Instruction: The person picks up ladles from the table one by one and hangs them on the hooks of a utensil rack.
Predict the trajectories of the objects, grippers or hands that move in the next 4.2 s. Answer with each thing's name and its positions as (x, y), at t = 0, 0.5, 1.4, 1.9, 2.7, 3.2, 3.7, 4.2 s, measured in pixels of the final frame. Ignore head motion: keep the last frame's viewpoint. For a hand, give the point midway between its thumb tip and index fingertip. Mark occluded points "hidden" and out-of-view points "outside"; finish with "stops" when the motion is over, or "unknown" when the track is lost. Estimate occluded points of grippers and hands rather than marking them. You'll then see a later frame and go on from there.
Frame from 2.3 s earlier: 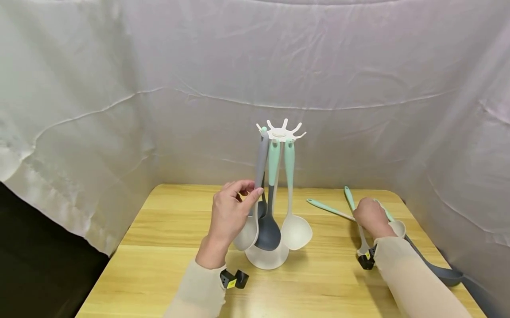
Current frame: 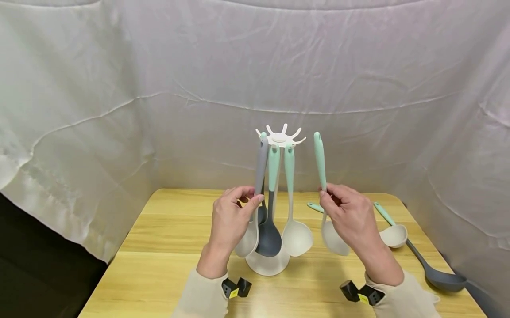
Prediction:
white ladle with mint handle: (325, 196) (327, 193) (317, 194) (313, 192) (307, 192) stops
right hand: (321, 193) (323, 190) (314, 191) (310, 190) (305, 190) stops

